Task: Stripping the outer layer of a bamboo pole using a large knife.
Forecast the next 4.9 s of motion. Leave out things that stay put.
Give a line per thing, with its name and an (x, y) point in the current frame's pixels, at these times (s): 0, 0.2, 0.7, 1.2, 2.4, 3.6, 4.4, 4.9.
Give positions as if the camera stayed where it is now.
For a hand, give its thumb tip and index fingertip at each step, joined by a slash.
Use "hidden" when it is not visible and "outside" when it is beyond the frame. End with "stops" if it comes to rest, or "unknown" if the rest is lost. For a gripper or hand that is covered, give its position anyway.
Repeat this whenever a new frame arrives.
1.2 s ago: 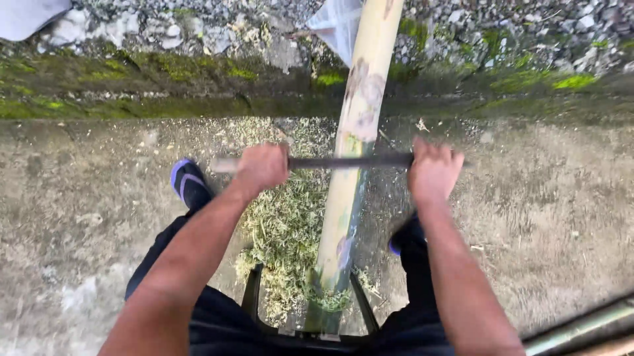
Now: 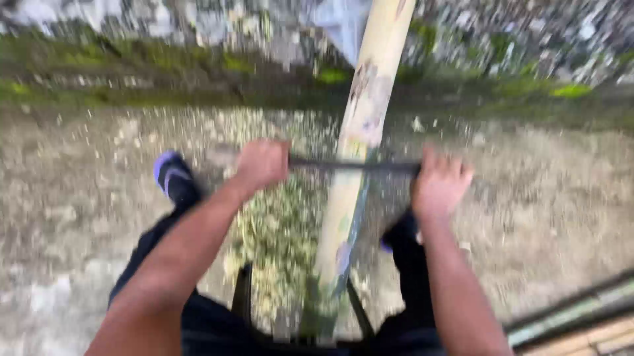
large knife with wooden handle: (342, 164) (347, 170) (352, 139) (346, 170) (331, 155) (344, 178) (352, 182) (359, 177)
left hand: (279, 153)/(283, 150) (276, 155)/(281, 150) (284, 145)/(283, 141) (280, 159)/(285, 159) (265, 164)/(275, 160) (277, 165)/(285, 165) (278, 175)/(289, 171) (289, 171)/(293, 166)
right hand: (430, 163)/(430, 152) (430, 155)/(430, 139) (437, 145)/(436, 121) (433, 154)/(433, 136) (417, 157)/(417, 134) (433, 166)/(433, 145) (429, 164)/(430, 139) (430, 157)/(432, 131)

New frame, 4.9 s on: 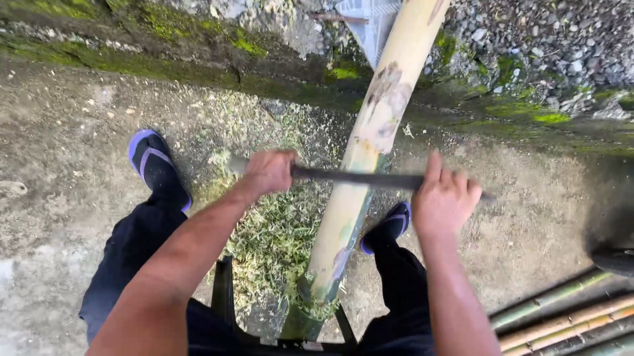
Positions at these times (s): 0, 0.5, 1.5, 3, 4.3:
large knife with wooden handle: (361, 179) (371, 143) (359, 162) (348, 143) (353, 187)
left hand: (286, 165)/(290, 159) (296, 150)/(301, 136) (274, 151)/(280, 146) (278, 149)/(277, 144) (268, 162)/(274, 160)
right hand: (436, 168)/(441, 143) (439, 137)/(444, 110) (431, 165)/(437, 141) (428, 163)/(439, 140) (431, 184)/(441, 156)

